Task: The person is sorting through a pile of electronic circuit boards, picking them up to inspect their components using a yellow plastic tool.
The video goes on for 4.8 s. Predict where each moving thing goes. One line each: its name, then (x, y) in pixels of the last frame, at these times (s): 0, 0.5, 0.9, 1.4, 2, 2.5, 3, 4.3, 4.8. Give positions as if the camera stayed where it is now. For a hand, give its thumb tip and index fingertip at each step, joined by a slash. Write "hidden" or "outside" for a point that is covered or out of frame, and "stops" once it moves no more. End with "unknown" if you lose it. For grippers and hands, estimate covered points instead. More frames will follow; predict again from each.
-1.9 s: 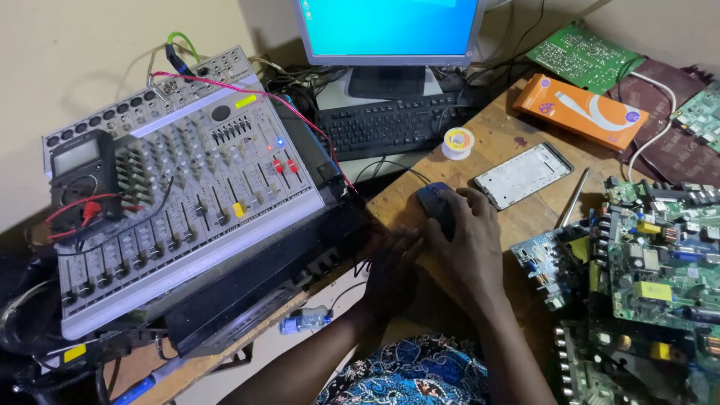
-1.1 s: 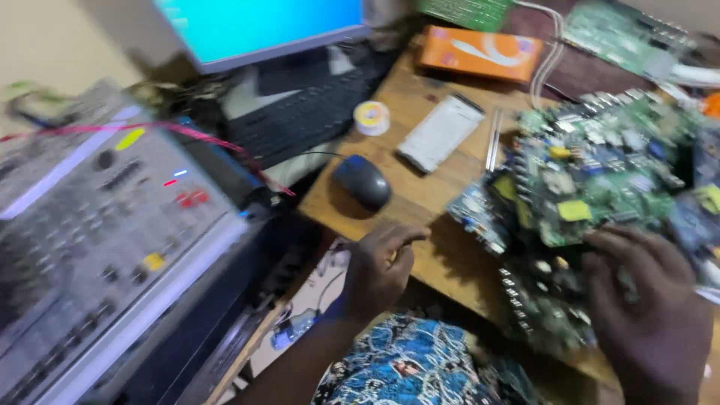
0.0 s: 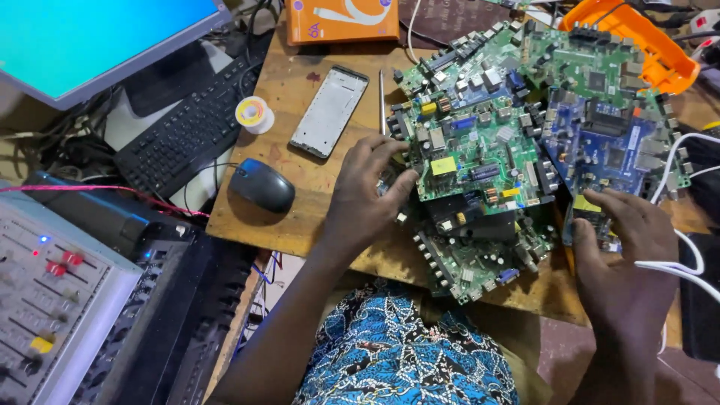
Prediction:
yellow plastic toothbrush: hidden (582, 253) (580, 260) (594, 245) (545, 187) (615, 171) (592, 195) (548, 220) (581, 220)
small green circuit board with yellow transformer: (472, 158) (472, 158) (472, 158) (472, 158) (477, 156) (491, 167) (478, 193) (474, 182) (479, 193)
left hand: (415, 175)/(409, 147) (449, 218)/(453, 152) (458, 215)/(448, 149) (440, 187)/(407, 122) (429, 179)/(404, 134) (439, 205)/(411, 129) (441, 183)/(446, 166) (453, 181)/(444, 160) (459, 185)/(441, 159)
right hand: (583, 223)/(590, 196) (709, 275)/(683, 245) (575, 263)/(591, 258) (640, 294)/(639, 244) (551, 223)/(559, 202) (601, 209)/(590, 193) (575, 213)/(597, 189) (561, 228)/(560, 226) (592, 227)/(572, 230)

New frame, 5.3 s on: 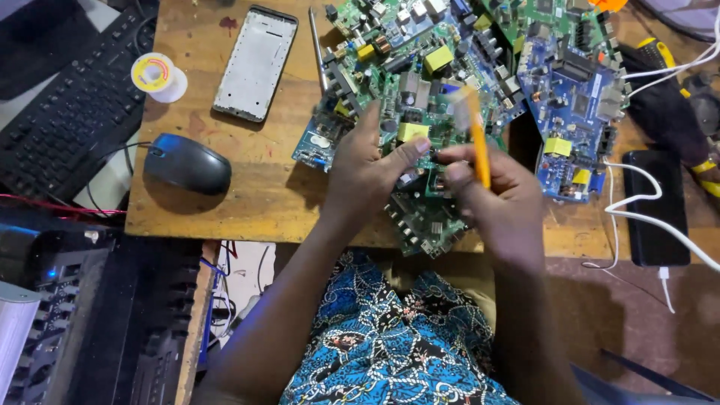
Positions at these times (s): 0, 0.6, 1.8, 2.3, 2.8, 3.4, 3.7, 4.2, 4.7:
yellow plastic toothbrush: (480, 152) (474, 149) (467, 155) (488, 164) (519, 162) (509, 174) (506, 180) (597, 112) (548, 120)
small green circuit board with yellow transformer: (440, 135) (441, 135) (444, 140) (437, 145) (439, 140) (438, 138) (436, 139) (400, 70) (439, 85)
left hand: (421, 137)/(378, 102) (422, 139)/(379, 105) (415, 141)/(403, 110) (412, 148)/(397, 121) (410, 138)/(390, 107) (403, 137)/(380, 102) (398, 144)/(376, 103) (353, 79)/(347, 54) (400, 103)/(387, 73)
right hand: (452, 168)/(446, 152) (446, 161)/(460, 141) (473, 163)/(476, 150) (488, 179)/(492, 165) (525, 177)/(526, 166) (514, 184)/(514, 170) (510, 186)/(512, 173) (596, 131)/(603, 109) (552, 133)/(554, 115)

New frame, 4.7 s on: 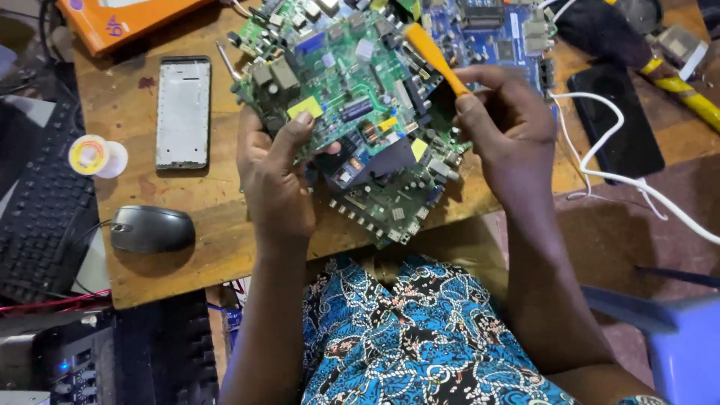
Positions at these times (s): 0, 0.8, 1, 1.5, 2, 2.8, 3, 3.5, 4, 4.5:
yellow plastic toothbrush: (456, 83) (436, 42) (425, 97) (413, 119) (397, 133) (416, 163) (448, 140) (439, 109) (453, 117) (444, 120)
small green circuit board with yellow transformer: (338, 85) (360, 91) (356, 87) (355, 86) (358, 85) (356, 87) (357, 85) stops
left hand: (304, 117)/(287, 90) (330, 118)/(272, 97) (330, 118)/(273, 99) (331, 115)/(314, 128) (332, 114)/(320, 107) (331, 110)/(318, 107) (329, 115)/(319, 108) (327, 107)/(313, 101) (328, 113)/(316, 116) (332, 111)/(318, 114)
right hand: (465, 95)/(460, 77) (439, 50)/(434, 39) (435, 107)/(429, 95) (422, 129)/(412, 113) (404, 151)/(397, 134) (422, 172)/(423, 154) (450, 153)/(451, 140) (450, 120)/(445, 104) (460, 135)/(458, 118) (448, 138)/(446, 119)

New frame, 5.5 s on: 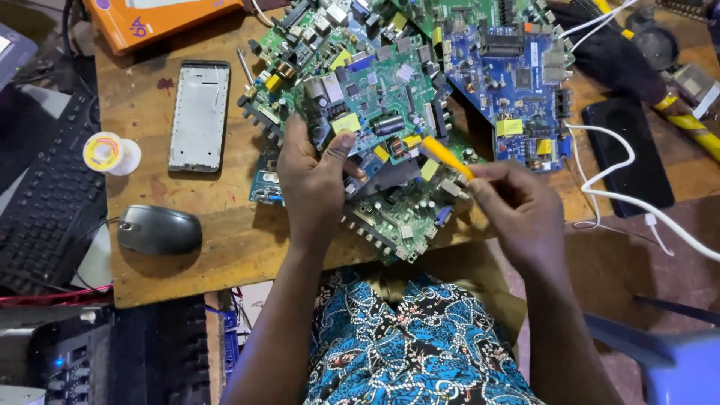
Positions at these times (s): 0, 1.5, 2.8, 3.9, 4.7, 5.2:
yellow plastic toothbrush: (466, 172) (392, 192) (473, 81) (465, 98) (467, 87) (242, 279)
small green circuit board with yellow transformer: (376, 104) (344, 155) (386, 117) (391, 125) (393, 124) (240, 217)
left hand: (343, 132)/(334, 128) (313, 78)/(385, 95) (377, 166)/(346, 124) (367, 172)/(361, 136) (370, 172)/(360, 128) (214, 256)/(218, 235)
right hand: (476, 191)/(475, 176) (401, 209)/(382, 187) (483, 100)/(473, 65) (475, 104)/(473, 95) (482, 98)/(471, 82) (377, 213)/(345, 216)

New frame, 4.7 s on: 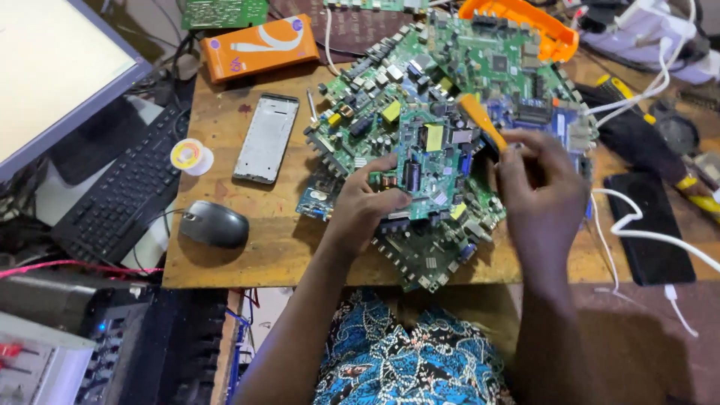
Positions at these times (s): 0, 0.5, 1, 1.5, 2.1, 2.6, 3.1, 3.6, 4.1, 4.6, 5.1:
black computer mouse: (214, 225) (214, 225) (214, 225) (211, 215) (217, 211) (210, 210) (213, 210) (189, 221) (193, 221) (189, 221) (198, 217)
yellow plastic toothbrush: (498, 141) (284, 272) (253, 289) (235, 347) (264, 346) (262, 337) (254, 338) (202, 354) (222, 333) (220, 335) (225, 332)
small green circuit board with yellow transformer: (432, 163) (295, 219) (268, 236) (236, 291) (274, 288) (272, 279) (265, 279) (198, 292) (217, 276) (215, 277) (221, 276)
left hand: (408, 199)/(402, 164) (268, 247)/(272, 232) (240, 259)/(228, 237) (226, 324)/(205, 308) (256, 312)/(244, 288) (250, 307)/(240, 290) (246, 309)/(230, 289) (193, 320)/(167, 302) (205, 317)/(186, 305) (204, 316)/(188, 303) (213, 312)/(193, 302)
right hand: (511, 151)/(503, 137) (409, 234)/(382, 232) (221, 249)/(207, 208) (205, 240)/(182, 226) (203, 251)/(186, 227) (195, 244)/(180, 222) (199, 244)/(182, 223) (177, 257)/(162, 239) (177, 254)/(167, 241) (181, 250)/(162, 237) (193, 241)/(171, 228)

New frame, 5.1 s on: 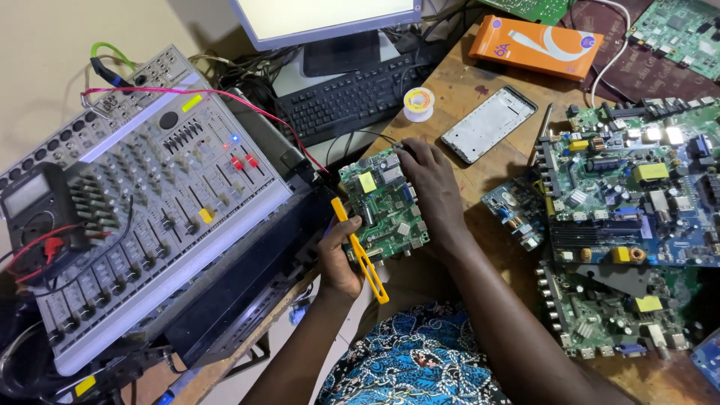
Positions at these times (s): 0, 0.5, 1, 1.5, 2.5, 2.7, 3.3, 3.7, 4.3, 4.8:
yellow plastic toothbrush: (359, 250) (362, 251) (363, 251) (364, 249) (364, 252) (365, 251) (370, 252) (370, 251) (372, 244) (374, 251)
small green circuit board with yellow transformer: (384, 207) (387, 208) (389, 208) (391, 205) (391, 209) (391, 208) (397, 209) (398, 208) (402, 200) (404, 208)
left hand: (363, 229)/(350, 212) (368, 228)/(355, 210) (368, 225)/(354, 209) (367, 223)/(355, 208) (382, 217)/(365, 197) (371, 224)/(358, 209) (376, 226)/(363, 209) (377, 225)/(364, 205) (378, 214)/(366, 197) (388, 217)/(375, 194)
right hand: (398, 168)/(392, 147) (401, 166)/(396, 145) (404, 166)/(399, 145) (405, 164)/(399, 143) (404, 170)/(398, 146) (406, 169)/(400, 146) (409, 171)/(402, 146) (410, 168)/(404, 143) (413, 163)/(406, 138) (417, 170)/(409, 144)

